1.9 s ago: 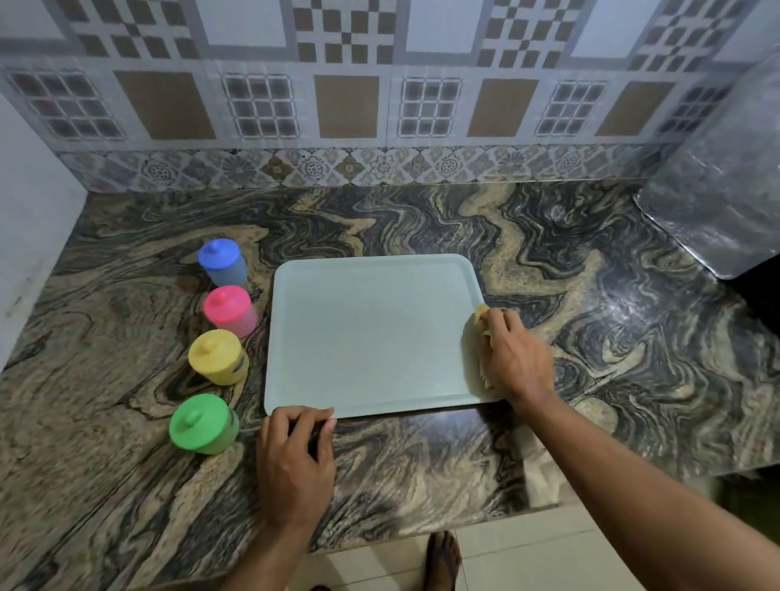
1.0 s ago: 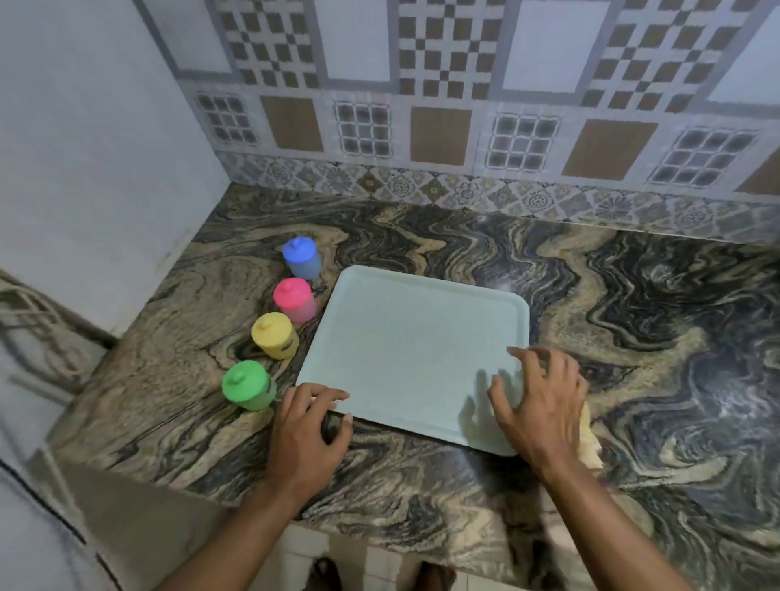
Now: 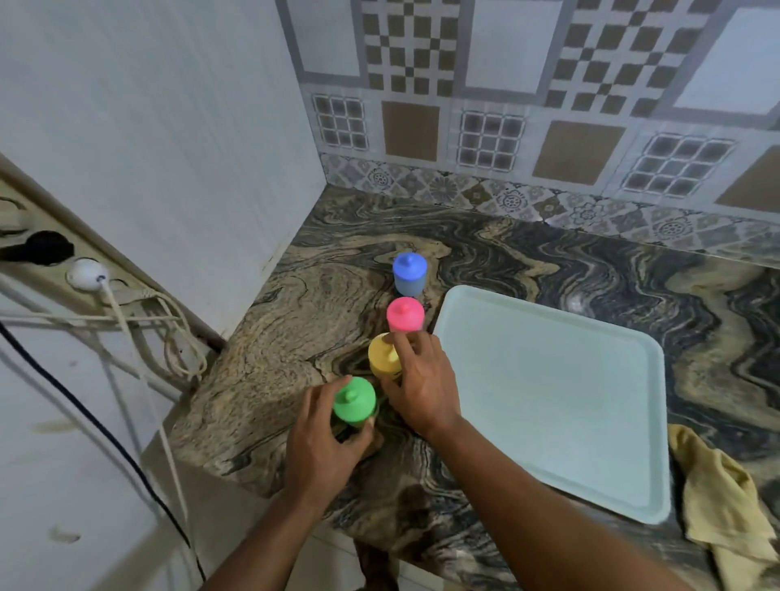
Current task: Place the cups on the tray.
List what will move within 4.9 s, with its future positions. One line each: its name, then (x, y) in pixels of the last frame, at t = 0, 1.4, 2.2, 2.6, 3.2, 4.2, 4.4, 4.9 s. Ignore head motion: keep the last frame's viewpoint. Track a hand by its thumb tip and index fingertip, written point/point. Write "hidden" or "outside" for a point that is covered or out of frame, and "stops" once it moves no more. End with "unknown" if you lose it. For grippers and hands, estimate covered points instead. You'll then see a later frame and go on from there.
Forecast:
pale green plastic tray: (548, 392) (548, 392) (548, 392) (548, 392) (548, 392) (529, 392) (526, 392) (524, 359)
green lidded cup: (355, 402) (587, 332) (585, 331) (585, 331) (585, 331) (585, 331) (585, 331) (586, 300)
yellow lidded cup: (385, 356) (651, 350) (645, 349) (645, 349) (645, 349) (645, 349) (645, 349) (647, 317)
pink lidded cup: (406, 316) (406, 316) (404, 318) (404, 316) (464, 300) (463, 304) (463, 304) (467, 273)
blue lidded cup: (409, 273) (409, 273) (409, 272) (416, 265) (520, 312) (515, 317) (515, 317) (518, 286)
left hand: (372, 423)/(352, 381) (590, 355)/(587, 297) (415, 342)/(398, 300) (418, 334)/(404, 296) (478, 319)/(465, 284) (432, 367)/(426, 343) (427, 365)/(425, 342) (427, 330)/(433, 313)
right hand: (385, 377)/(391, 345) (630, 352)/(675, 328) (425, 284)/(427, 248) (414, 277)/(422, 246) (513, 326)/(529, 295) (663, 427)/(669, 429) (659, 430)/(661, 428) (664, 400)/(661, 390)

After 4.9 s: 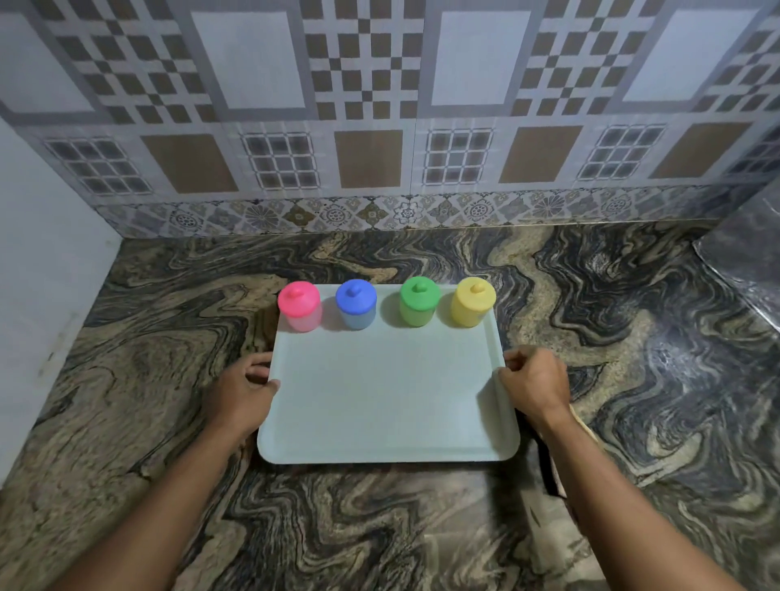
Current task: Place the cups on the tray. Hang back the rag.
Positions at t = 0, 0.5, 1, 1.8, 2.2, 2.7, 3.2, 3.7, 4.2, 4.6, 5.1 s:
pale green plastic tray: (388, 372) (383, 303) (379, 305) (366, 324) stops
yellow rag: (583, 426) (583, 426) (583, 426) (573, 419) (575, 410) (386, 401) (406, 434) (391, 432) (355, 425) (341, 409) outside
green lidded cup: (418, 301) (407, 242) (408, 249) stops
yellow lidded cup: (472, 301) (454, 241) (452, 250) stops
pink lidded cup: (300, 306) (305, 249) (307, 256) stops
blue lidded cup: (356, 303) (354, 246) (351, 250) (351, 250) (351, 250) (351, 250) (351, 250) (351, 250) hidden hidden hidden
left hand: (275, 380)/(276, 359) (286, 313)/(283, 296) (294, 303)/(280, 289) (544, 369)/(550, 338) (527, 294)/(520, 298) (288, 227)/(279, 190) (237, 229)/(234, 210) (272, 119)/(263, 103) (342, 183)/(340, 171) (235, 142)/(243, 144) unknown
right hand: (505, 373)/(500, 364) (483, 298)/(479, 295) (492, 297)/(493, 300) (565, 389)/(581, 384) (565, 382)/(602, 353) (470, 307)/(480, 311) (427, 322)/(437, 313) (388, 391)/(407, 382) (375, 246)/(352, 175) (337, 211)/(374, 206) (34, 134)/(5, 83)

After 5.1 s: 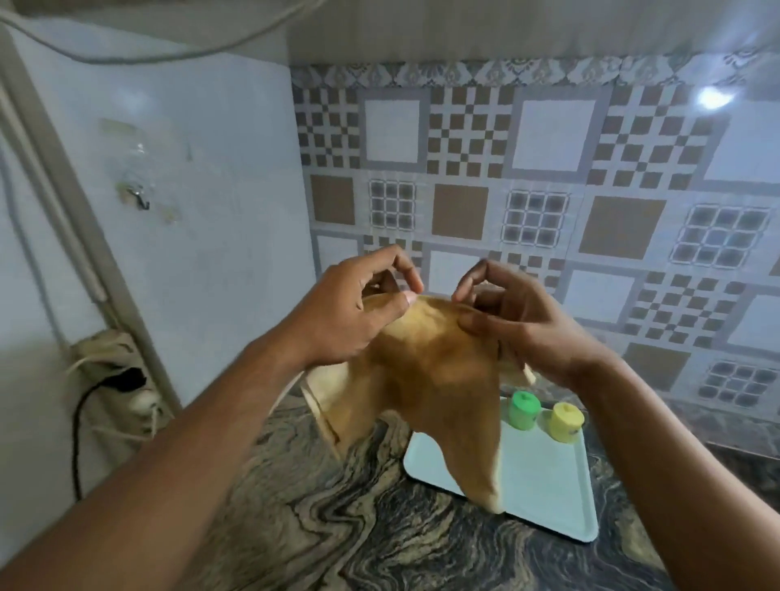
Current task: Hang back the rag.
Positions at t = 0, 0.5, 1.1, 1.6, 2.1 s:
yellow rag: (420, 378) (224, 362) (177, 260) (182, 266) (176, 278)
left hand: (414, 297)/(420, 289) (223, 292)/(211, 281) (150, 214)/(135, 197) (141, 211)/(130, 205) (154, 237)/(146, 215)
right hand: (461, 319)/(459, 308) (284, 284)/(263, 287) (184, 208)/(174, 198) (179, 219)/(170, 211) (174, 234)/(169, 227)

